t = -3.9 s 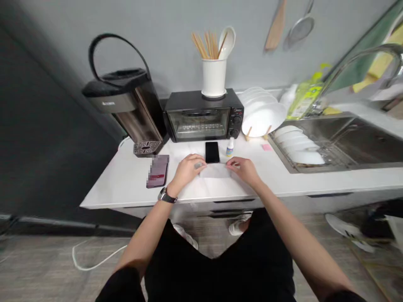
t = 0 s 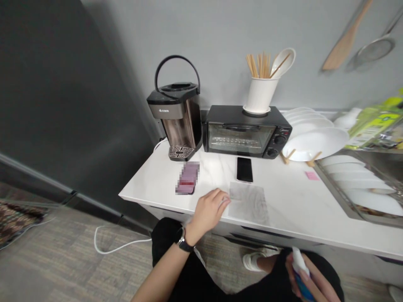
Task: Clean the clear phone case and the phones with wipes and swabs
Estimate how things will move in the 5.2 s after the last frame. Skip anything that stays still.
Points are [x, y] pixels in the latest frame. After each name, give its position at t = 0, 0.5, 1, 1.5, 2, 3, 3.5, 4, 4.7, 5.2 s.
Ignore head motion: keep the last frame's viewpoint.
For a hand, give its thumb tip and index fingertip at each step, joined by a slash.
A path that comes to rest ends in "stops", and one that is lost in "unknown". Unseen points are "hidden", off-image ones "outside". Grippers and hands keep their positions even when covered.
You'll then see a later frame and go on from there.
small white spray bottle with blue label: [302, 275] [302, 226] [290, 210] [269, 194] [275, 197] [265, 199] [263, 217] [280, 244] [284, 189] [286, 162]
left hand: [230, 203]/[233, 200] [236, 186]/[238, 190] [237, 186]/[237, 189] [235, 186]/[235, 190] [236, 186]/[236, 190] [237, 187]/[237, 190] [259, 212]/[258, 206] [286, 238]/[279, 238] [253, 211]/[257, 203] [241, 205]/[248, 198]
right hand: [299, 278]/[290, 256] [315, 220]/[305, 208] [292, 211]/[295, 191] [270, 200]/[266, 183] [277, 194]/[271, 180] [271, 205]/[259, 192] [281, 228]/[266, 214] [286, 246]/[275, 227] unknown

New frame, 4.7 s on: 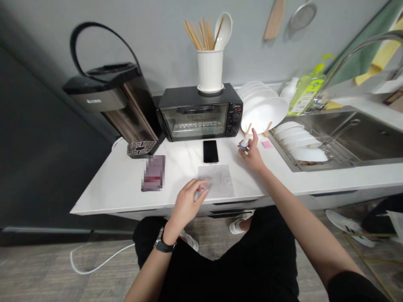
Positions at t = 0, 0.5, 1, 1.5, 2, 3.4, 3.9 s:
small white spray bottle with blue label: [239, 164] [241, 137] stops
black smartphone: [210, 151] [210, 151] [212, 147] [212, 148] [212, 149] [220, 143] [213, 141]
left hand: [207, 191]/[212, 183] [197, 188]/[203, 180] [220, 154]/[208, 146] [212, 157]/[210, 139] [211, 155]/[212, 140] [221, 151]/[213, 130] [217, 152]/[211, 131]

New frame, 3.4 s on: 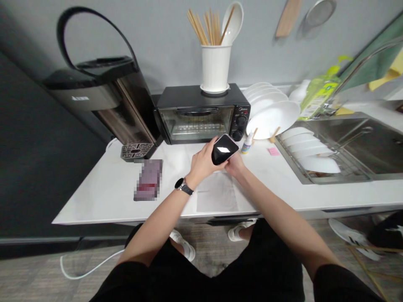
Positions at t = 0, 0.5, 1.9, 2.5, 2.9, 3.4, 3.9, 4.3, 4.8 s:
grey cleaning cloth: [217, 193] [217, 193] [217, 193] [217, 193] [217, 193] [246, 180] [226, 182] [210, 195] [225, 180]
black smartphone: [224, 149] [217, 147] [213, 158] stops
clear phone case: hidden hidden [225, 158] [203, 184] [197, 190] [220, 191] [208, 191] stops
left hand: [226, 161]/[217, 137] [221, 162]/[215, 138] [222, 167]/[224, 153] [207, 203]/[200, 179] [196, 206]/[191, 184] [213, 209]/[207, 180] [206, 205]/[199, 177] stops
right hand: [226, 144]/[219, 143] [233, 142]/[224, 142] [244, 139]/[233, 140] [230, 177]/[223, 167] [245, 193]/[241, 191] [249, 179]/[243, 174] [226, 184]/[219, 182] [215, 200]/[208, 202] [226, 183]/[223, 184]

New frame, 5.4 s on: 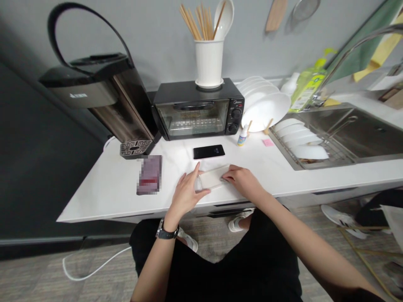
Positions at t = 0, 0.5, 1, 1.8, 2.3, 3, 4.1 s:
grey cleaning cloth: [224, 178] [218, 169] [212, 173] [201, 181] [229, 171] [211, 184] [223, 178]
right hand: [228, 178]/[224, 181] [220, 169]/[219, 171] unknown

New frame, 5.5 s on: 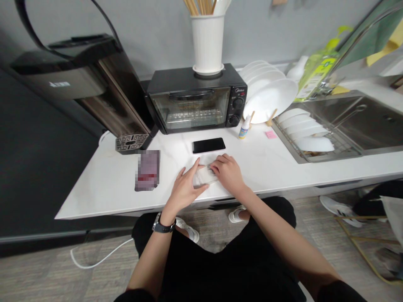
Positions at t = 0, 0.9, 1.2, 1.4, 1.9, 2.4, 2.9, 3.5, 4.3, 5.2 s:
grey cleaning cloth: [211, 168] [224, 166] [199, 178] [213, 180] [219, 168] [221, 174] [207, 170] [231, 169] [204, 178] [200, 179]
right hand: [215, 168]/[214, 169] [228, 163]/[227, 165] [204, 178]/[203, 178] [218, 178]/[217, 180] [219, 165]/[219, 167] [225, 174]/[224, 175] [212, 168]/[212, 170] [234, 169]/[232, 170] [209, 179]/[205, 181] [204, 181]/[205, 183]

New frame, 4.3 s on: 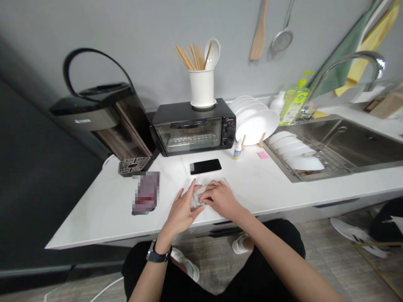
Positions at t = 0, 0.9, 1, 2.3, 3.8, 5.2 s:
grey cleaning cloth: [200, 198] [196, 199] [202, 199] [226, 191] [203, 192] [198, 202]
right hand: [205, 199]/[201, 201] [200, 201]/[201, 203] [209, 200]/[210, 202] [229, 191]/[227, 191] [209, 191]/[208, 192] [203, 203]/[204, 204]

